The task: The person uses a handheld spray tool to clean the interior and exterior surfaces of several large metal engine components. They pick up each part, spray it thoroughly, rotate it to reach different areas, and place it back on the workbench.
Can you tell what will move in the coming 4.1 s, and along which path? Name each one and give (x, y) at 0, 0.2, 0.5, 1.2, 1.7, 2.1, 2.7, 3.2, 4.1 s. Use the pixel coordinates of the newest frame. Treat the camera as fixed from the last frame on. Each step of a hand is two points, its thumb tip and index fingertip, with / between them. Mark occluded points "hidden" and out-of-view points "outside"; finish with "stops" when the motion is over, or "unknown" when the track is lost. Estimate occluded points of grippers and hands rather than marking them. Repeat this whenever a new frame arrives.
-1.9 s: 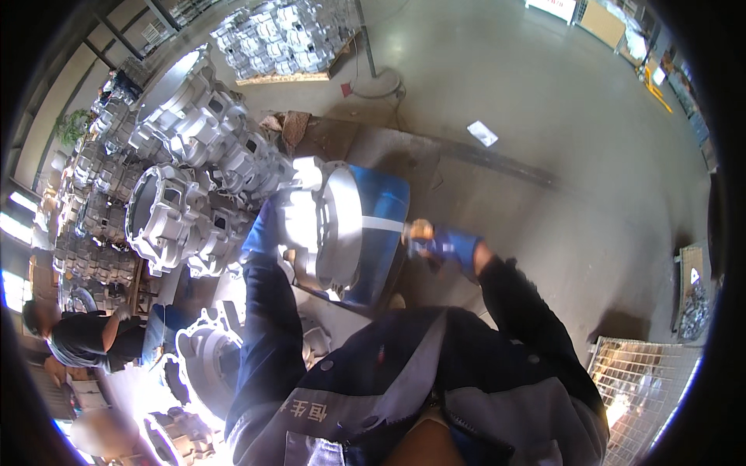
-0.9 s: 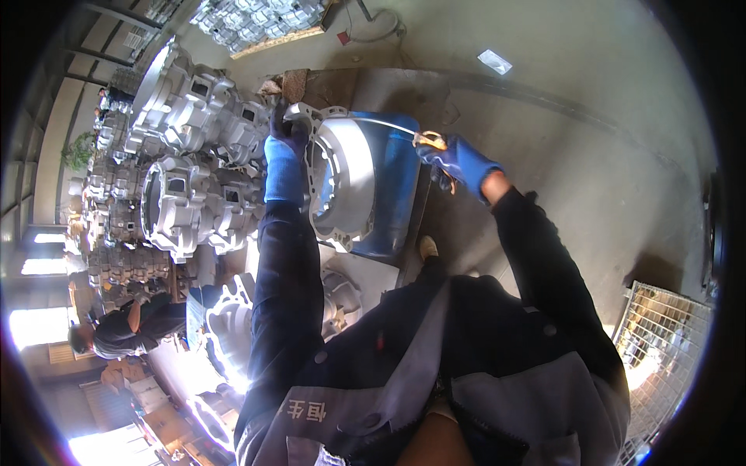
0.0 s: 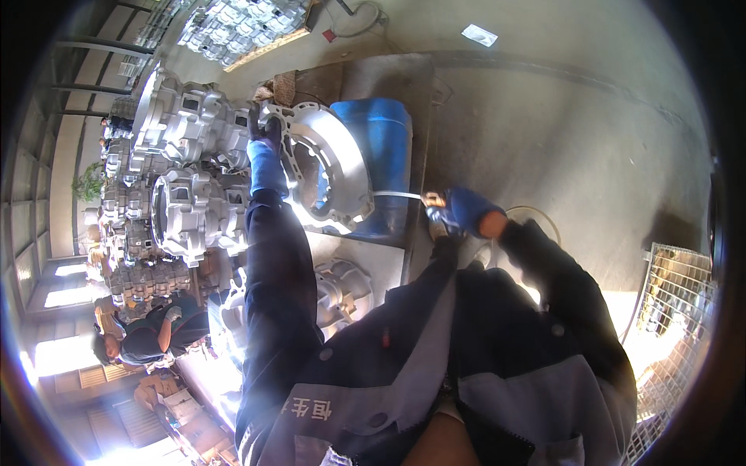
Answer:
silver cast metal housing: (319, 167) (323, 164) (324, 164) (335, 157) (328, 160) (326, 163) (318, 164) (326, 164) (326, 164)
orange long-nozzle spray gun: (432, 200) (448, 210) (433, 215) (426, 222) (396, 204) (406, 172) (382, 177) (402, 161) (390, 135)
left hand: (273, 120)/(255, 108) (276, 116)/(263, 104) (272, 115)/(269, 103) (263, 115)/(252, 103) (275, 107)/(266, 96) (278, 110)/(265, 96) (251, 113)/(242, 102) (282, 114)/(271, 97) (282, 118)/(271, 92)
right hand: (434, 212)/(433, 201) (442, 232)/(433, 215) (434, 246)/(435, 219) (413, 254)/(415, 230) (392, 221)/(399, 212) (386, 192)/(394, 177) (365, 192)/(373, 190) (380, 169)/(382, 170) (379, 144)/(380, 136)

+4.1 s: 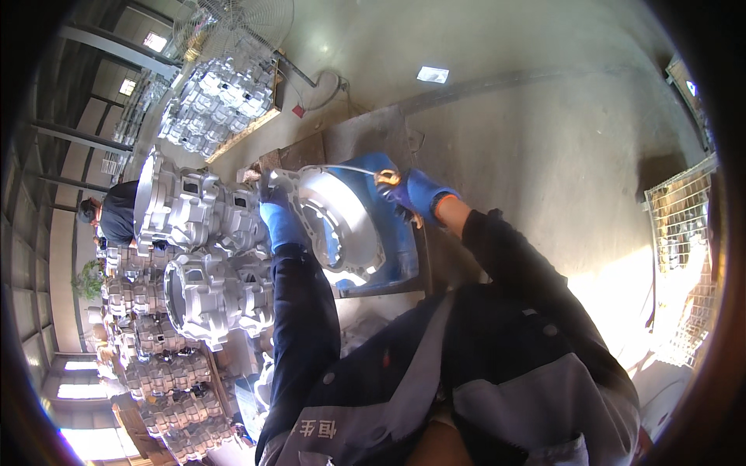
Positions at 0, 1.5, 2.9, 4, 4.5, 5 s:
orange long-nozzle spray gun: (387, 178) (397, 179) (409, 189) (402, 190) (436, 225) (462, 266)
left hand: (281, 189)/(266, 167) (277, 191)/(262, 171) (264, 187)/(262, 178) (264, 193)/(259, 182) (273, 196)/(271, 184) (267, 196)/(262, 189)
right hand: (380, 188)/(378, 183) (385, 188)/(392, 193) (396, 195)/(400, 203) (396, 199)/(405, 207) (432, 234)/(444, 237) (461, 281)/(472, 280)

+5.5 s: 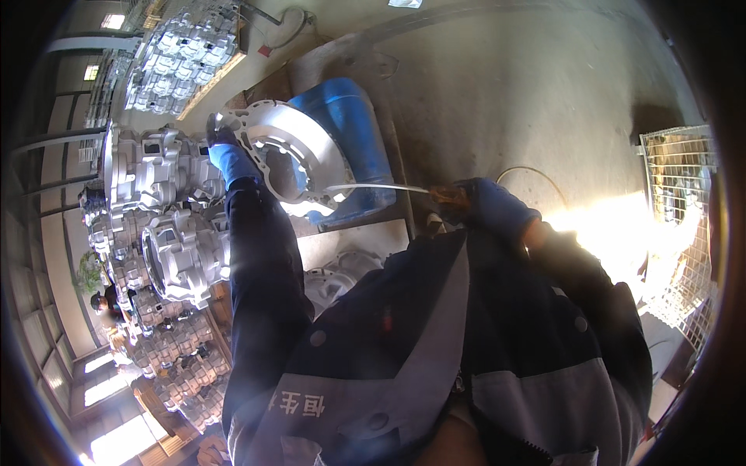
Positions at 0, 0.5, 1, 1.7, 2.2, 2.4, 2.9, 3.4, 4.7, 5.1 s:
orange long-nozzle spray gun: (445, 196) (446, 199) (429, 165) (400, 165) (389, 122) (375, 128) (367, 119) (368, 114) (358, 91) (352, 97)
left hand: (223, 127)/(213, 116) (225, 123)/(214, 113) (238, 128)/(224, 115) (237, 127)/(224, 115) (237, 127)/(225, 116) (243, 126)/(230, 112) (238, 134)/(227, 120) stops
right hand: (455, 214)/(447, 194) (457, 210)/(448, 191) (438, 196)/(428, 167) (419, 192)/(403, 168) (377, 152)/(382, 145) (371, 143)/(372, 134) (362, 135)/(362, 132) (358, 133)/(359, 131) (347, 102)/(347, 104) (343, 102)/(348, 109)

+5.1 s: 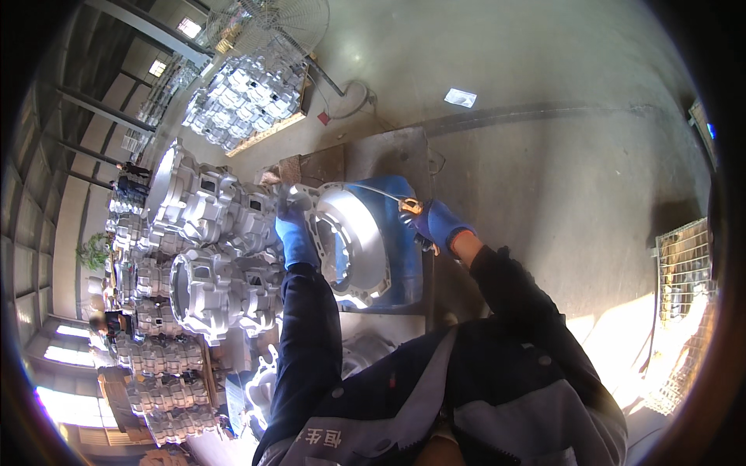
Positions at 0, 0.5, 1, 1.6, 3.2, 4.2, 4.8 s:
orange long-nozzle spray gun: (409, 207) (421, 205) (419, 220) (420, 223) (438, 201) (440, 206) (433, 200)
left hand: (293, 202)/(285, 186) (293, 204)/(285, 189) (282, 207)/(278, 192) (279, 214)/(275, 202) (299, 207)/(286, 195) (293, 216)/(290, 210) (287, 217)/(285, 215)
right hand: (401, 211)/(403, 216) (410, 214)/(413, 221) (410, 226)/(416, 234) (413, 228)/(417, 237) (435, 214)/(436, 222) (433, 213)/(440, 221) (422, 207)/(429, 219)

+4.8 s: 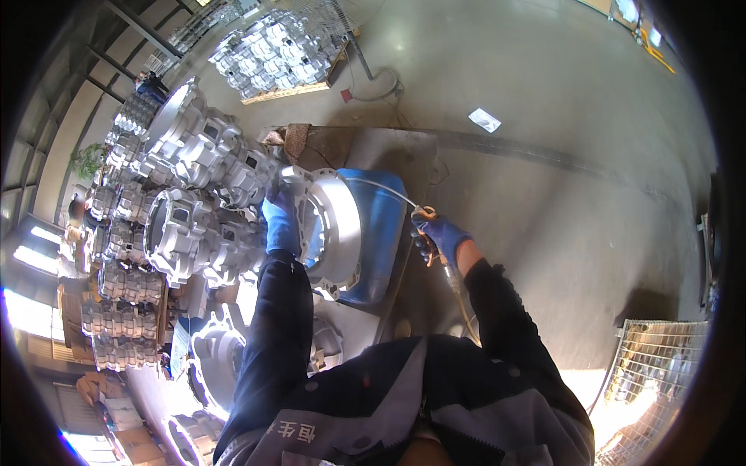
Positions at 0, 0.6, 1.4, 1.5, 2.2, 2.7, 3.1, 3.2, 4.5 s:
silver cast metal housing: (326, 231) (325, 228) (327, 225) (327, 223) (332, 236) (278, 189) (159, 151) (173, 132) (156, 123)
orange long-nozzle spray gun: (423, 214) (412, 209) (418, 232) (416, 230) (473, 216) (372, 166) (244, 113) (251, 103) (408, 181)
left hand: (278, 184)/(277, 181) (286, 182)/(283, 172) (290, 180)/(286, 167) (289, 181)/(283, 168) (301, 213)/(306, 197) (275, 169)/(267, 170) (184, 121)/(175, 119) (177, 117)/(170, 114) (159, 89)/(149, 88)
right hand: (410, 217)/(414, 231) (403, 213)/(404, 227) (408, 239)/(406, 243) (406, 237)/(403, 239) (458, 224)/(457, 214) (350, 191)/(349, 181) (260, 134)/(257, 112) (240, 130)/(241, 109) (403, 194)/(402, 182)

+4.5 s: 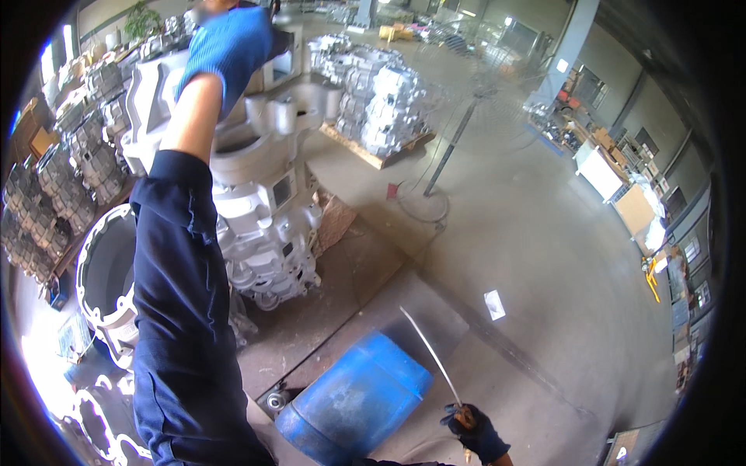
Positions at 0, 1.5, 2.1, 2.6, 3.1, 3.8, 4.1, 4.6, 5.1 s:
orange long-nozzle spray gun: (463, 415) outside outside outside outside outside (438, 464) outside (418, 459)
silver cast metal housing: hidden outside outside (398, 430) (344, 415) (360, 438) (359, 428) (361, 434) (367, 427)
left hand: (282, 46)/(270, 25) outside outside (378, 388)/(376, 379) (306, 419)/(305, 412) outside (370, 460)/(380, 457) (335, 451)/(344, 432) (355, 442)/(355, 429)
right hand: (452, 424)/(455, 410) outside outside outside outside outside outside/(445, 465) outside outside/(426, 462)

